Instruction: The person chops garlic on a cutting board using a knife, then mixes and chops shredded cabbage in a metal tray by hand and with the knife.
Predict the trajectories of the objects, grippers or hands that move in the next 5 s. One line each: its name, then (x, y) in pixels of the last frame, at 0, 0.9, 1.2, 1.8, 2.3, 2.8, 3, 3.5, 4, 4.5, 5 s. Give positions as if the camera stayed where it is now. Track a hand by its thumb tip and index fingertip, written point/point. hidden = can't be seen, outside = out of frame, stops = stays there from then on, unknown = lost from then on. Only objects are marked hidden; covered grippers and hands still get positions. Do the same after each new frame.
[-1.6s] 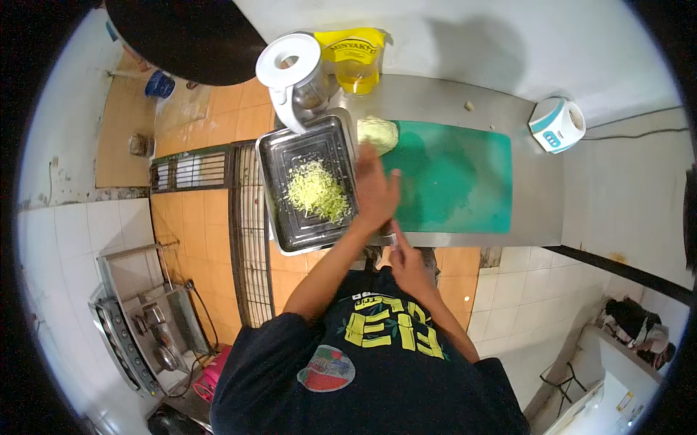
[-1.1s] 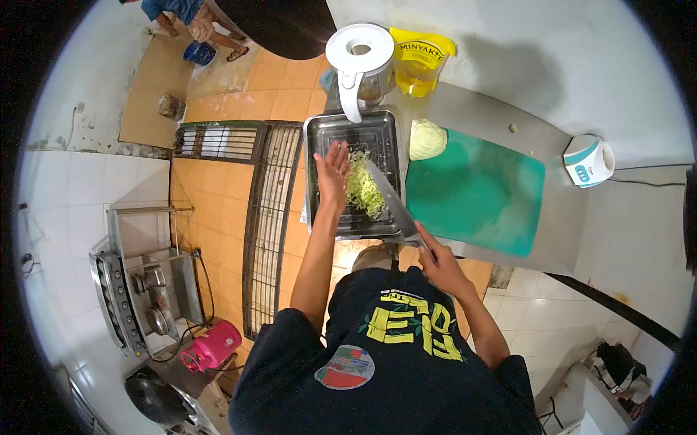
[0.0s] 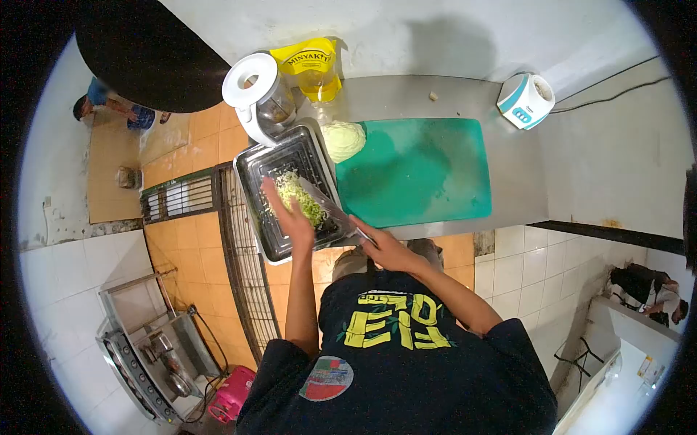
kitchen knife: (335, 212) (458, 156) (482, 158) (432, 218) (365, 235) (324, 218) (325, 221) (405, 184) (422, 188) (424, 191) (438, 184)
left hand: (289, 197)/(272, 179) (303, 216)/(302, 188) (385, 186)/(376, 164) (421, 176)/(394, 159) (277, 178)/(271, 172) (249, 206)/(268, 190) (250, 201)/(266, 185) (300, 175)/(289, 160) (317, 221)/(298, 194) (292, 210)/(297, 192) (305, 208)/(297, 188)
right hand: (361, 240)/(351, 212) (475, 193)/(469, 171) (489, 179)/(488, 157) (442, 231)/(433, 209) (399, 250)/(382, 228) (353, 242)/(338, 220) (354, 243)/(341, 220) (418, 221)/(420, 197) (429, 220)/(433, 199) (428, 223)/(433, 202) (442, 215)/(449, 195)

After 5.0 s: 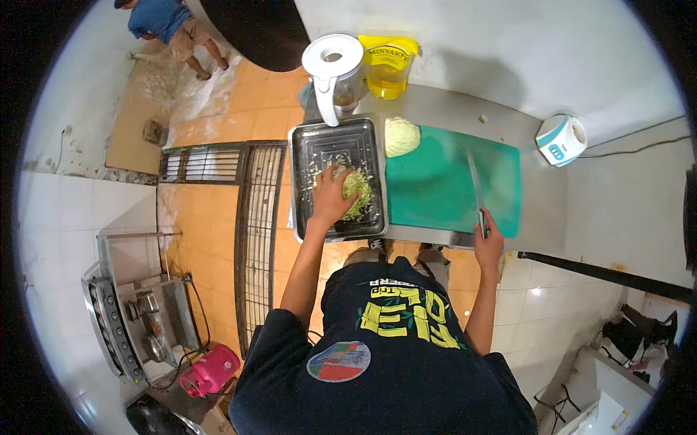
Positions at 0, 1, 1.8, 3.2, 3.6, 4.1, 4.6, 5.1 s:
kitchen knife: (479, 196) (526, 197) (530, 209) stops
metal tray: (338, 179) (338, 179) (337, 180) (471, 191) (473, 192) (467, 190) stops
pile of shredded cabbage: (354, 194) (350, 194) (345, 191) (477, 188) (482, 197) (481, 198) (469, 188) (476, 197)
left hand: (352, 191)/(350, 170) (334, 184)/(338, 172) (297, 177)/(288, 173) (426, 177)/(420, 153) (432, 195)/(434, 171) (465, 194)/(473, 181) (457, 184)/(462, 169) (464, 203)/(469, 191)
right hand: (477, 226)/(486, 208) (525, 220)/(536, 211) (375, 212)/(386, 204) (465, 201)/(467, 181) (498, 208)/(493, 189) (492, 200)/(483, 183) (467, 217)/(465, 201) (486, 205)/(478, 188)

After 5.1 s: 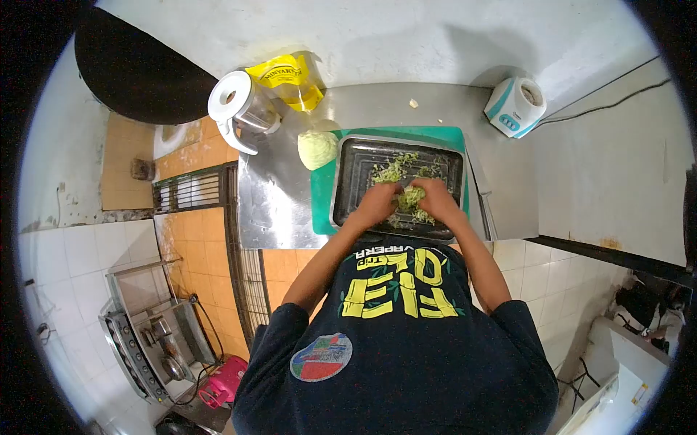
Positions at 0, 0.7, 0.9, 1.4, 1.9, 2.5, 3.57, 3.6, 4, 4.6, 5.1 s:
pile of shredded cabbage: (407, 194) (396, 192) (395, 184) (405, 196) (412, 188) (413, 193) (415, 198) (416, 198) (406, 187) (410, 196) (411, 186)
left hand: (395, 202)/(400, 188) (380, 189)/(379, 174) (380, 191)/(379, 176) (382, 191)/(381, 177) (390, 200)/(393, 174) (394, 184)/(403, 171) (396, 183)/(413, 171) (397, 184)/(414, 172) (388, 207)/(401, 181) (394, 186)/(407, 168) (400, 211)/(409, 193)
right hand: (422, 200)/(409, 183) (406, 198)/(397, 174) (402, 213)/(388, 192) (415, 181)/(415, 172) (426, 212)/(418, 185) (432, 193)/(421, 176) (436, 196)/(427, 174) (436, 196)/(428, 172) (407, 210)/(414, 177) (426, 199)/(415, 177) (419, 210)/(418, 198)

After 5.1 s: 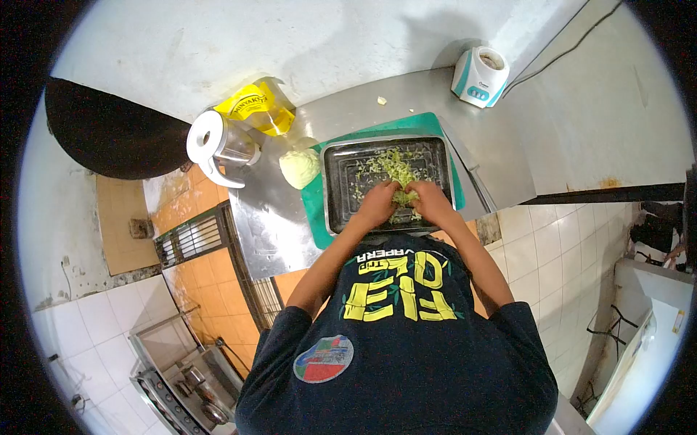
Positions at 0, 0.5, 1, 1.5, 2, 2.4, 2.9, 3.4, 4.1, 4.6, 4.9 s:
left hand: (394, 207)/(399, 188) (380, 171)/(387, 155) (386, 200)/(394, 176) (386, 185)/(389, 177) (380, 199)/(383, 173) (382, 203)/(385, 183) (387, 185)/(389, 175) (390, 182)/(394, 177) (383, 199)/(385, 186) (376, 184)/(387, 166) (390, 191)/(390, 164)
right hand: (413, 201)/(409, 190) (423, 177)/(403, 160) (406, 202)/(396, 180) (419, 186)/(400, 173) (412, 189)/(406, 167) (404, 207)/(396, 184) (419, 184)/(401, 172) (412, 182)/(403, 164) (405, 198)/(392, 183) (420, 172)/(398, 162) (412, 176)/(400, 154)

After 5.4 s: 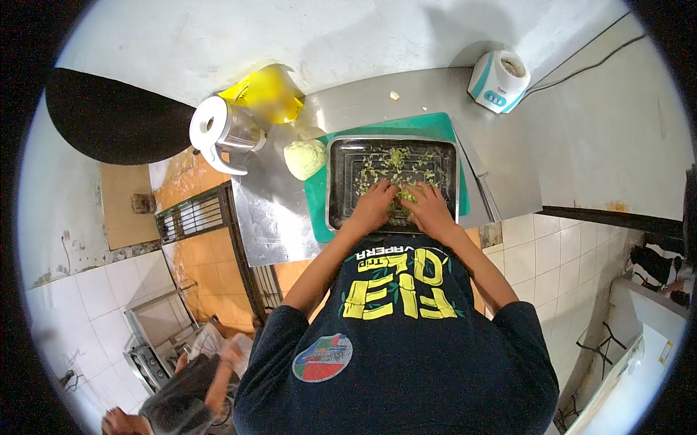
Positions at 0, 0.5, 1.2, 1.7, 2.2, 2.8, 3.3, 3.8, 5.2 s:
left hand: (386, 209)/(395, 189) (394, 191)/(392, 183) (394, 199)/(399, 169) (394, 200)/(397, 187) (388, 191)/(395, 168) (395, 201)/(398, 189) (397, 181)/(391, 173) (401, 179)/(401, 176) (361, 155)/(391, 157)
right hand: (414, 218)/(404, 201) (426, 195)/(408, 180) (416, 191)/(412, 161) (418, 199)/(407, 184) (424, 185)/(411, 164) (418, 205)/(409, 195) (417, 185)/(409, 170) (413, 188)/(399, 169) (397, 186)/(393, 160)

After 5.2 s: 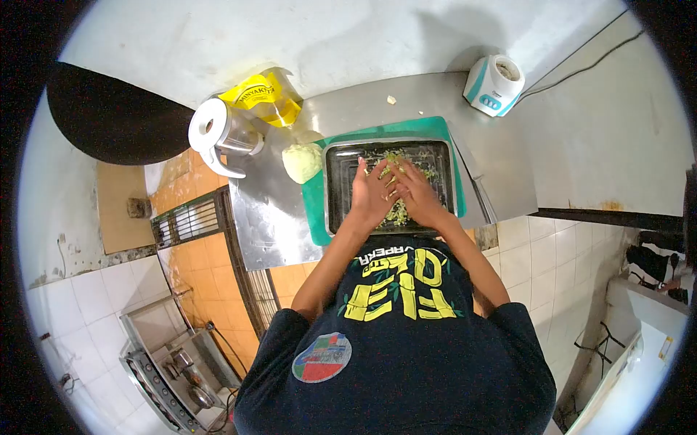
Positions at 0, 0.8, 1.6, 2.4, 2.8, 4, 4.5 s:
left hand: (360, 158)/(389, 160) (368, 167)/(400, 175) (411, 197)/(408, 175) (408, 195)/(409, 170) (409, 191)/(409, 168) (361, 168)/(391, 164) (393, 205)/(400, 186)
right hand: (395, 189)/(391, 162) (403, 191)/(396, 168) (410, 214)/(399, 194) (410, 217)/(405, 206) (415, 221)/(412, 209) (402, 194)/(409, 163) (400, 210)/(394, 175)

